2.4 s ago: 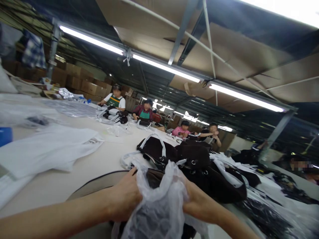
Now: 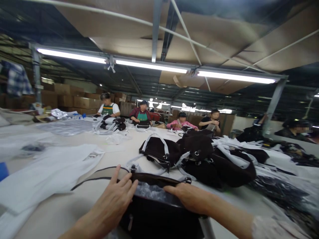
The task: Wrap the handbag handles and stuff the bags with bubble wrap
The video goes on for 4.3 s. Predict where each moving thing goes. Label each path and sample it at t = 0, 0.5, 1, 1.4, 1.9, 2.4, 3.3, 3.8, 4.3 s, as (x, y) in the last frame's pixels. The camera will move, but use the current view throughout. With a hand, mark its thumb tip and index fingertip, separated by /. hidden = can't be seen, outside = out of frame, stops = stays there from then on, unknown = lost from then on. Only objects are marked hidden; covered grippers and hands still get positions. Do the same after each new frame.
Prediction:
black handbag with white-wrapped handles: (162, 212) (150, 206) (160, 199) (157, 200) (152, 202) (147, 207) (159, 219) (157, 216) (146, 204)
bubble wrap stuffing: (156, 195) (149, 190) hidden hidden hidden hidden hidden hidden hidden
left hand: (132, 198)/(139, 183) (128, 196)/(133, 192) (125, 195)/(126, 189) (118, 182)/(114, 187) (108, 194)/(106, 190) (114, 171)/(114, 174) (124, 194)/(116, 200) (107, 190)/(109, 191) (108, 174)/(108, 175)
right hand: (181, 197)/(163, 192) (116, 174)/(119, 150) (164, 182)/(165, 189) (159, 173)/(151, 182) (114, 190)/(110, 190) (126, 159)/(127, 157) (127, 161)/(134, 163) (147, 166)/(152, 165) (211, 180)/(210, 177)

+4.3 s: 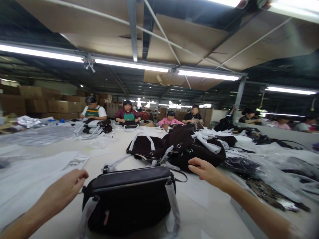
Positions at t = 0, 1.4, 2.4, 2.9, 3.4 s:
black handbag with white-wrapped handles: (131, 200) (136, 193) (134, 202) (123, 200) (129, 207)
left hand: (89, 178)/(90, 180) (134, 183)/(138, 164) unknown
right hand: (187, 167)/(188, 165) (147, 155)/(144, 145) outside outside (157, 145)/(148, 135)

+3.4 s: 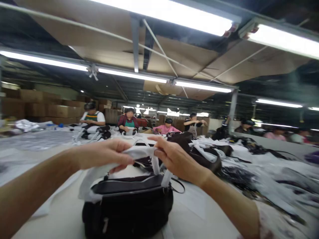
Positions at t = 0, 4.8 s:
black handbag with white-wrapped handles: (129, 206) (106, 196)
left hand: (134, 164)/(129, 168) (123, 194)/(124, 184)
right hand: (154, 151)/(146, 142) (117, 190)/(119, 189)

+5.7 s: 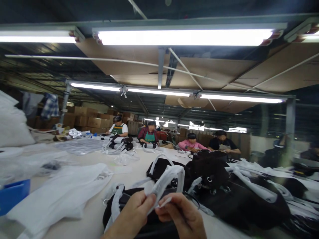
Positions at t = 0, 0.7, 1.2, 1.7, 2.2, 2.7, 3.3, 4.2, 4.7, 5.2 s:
white serrated tie strip: (162, 202) (154, 194) (155, 199) (148, 189) (145, 185) (150, 195) (148, 189) (144, 188) (146, 193) (148, 183)
left hand: (158, 192)/(155, 208) (154, 190)/(153, 180) (154, 200)/(163, 185) (146, 190)/(149, 173) (144, 184)/(145, 181) (146, 191)/(151, 179) (144, 186)/(146, 183) (141, 191)/(145, 191) (142, 186)/(146, 193) (144, 173)/(146, 176)

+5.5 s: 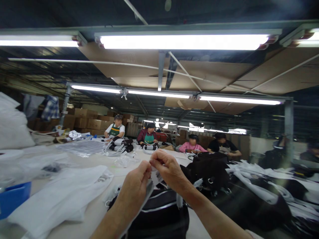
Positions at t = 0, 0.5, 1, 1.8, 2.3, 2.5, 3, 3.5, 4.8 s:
black handbag with white-wrapped handles: (150, 214) (150, 212) (150, 217) (144, 217) (143, 218) (146, 219) (154, 222) (154, 218) (155, 223)
white serrated tie strip: (154, 175) (153, 156) (157, 161) (146, 135) (153, 137) (151, 153) stops
left hand: (150, 171)/(150, 178) (152, 176)/(158, 167) (153, 174)/(154, 167) (135, 142)/(137, 143) (150, 143)/(149, 142) (136, 158)/(142, 148) outside/(184, 229) outside/(175, 232) (188, 221)/(191, 228)
right hand: (150, 160)/(153, 166) (151, 147)/(154, 153) (151, 139)/(155, 148) (191, 226)/(190, 233) unknown

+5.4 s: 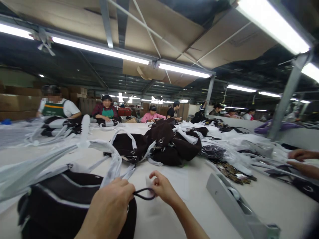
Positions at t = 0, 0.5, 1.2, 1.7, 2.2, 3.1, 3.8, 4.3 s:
black handbag with white-wrapped handles: (75, 207) (70, 203) (64, 198) (60, 198) (61, 197) (58, 204) (55, 206) (55, 209)
small white paper sleeve: (151, 185) (139, 157) (132, 147) (128, 147) (125, 147) (109, 156) (93, 159) (66, 175)
right hand: (151, 189)/(149, 180) (142, 161)/(139, 165) (146, 153)/(149, 160) unknown

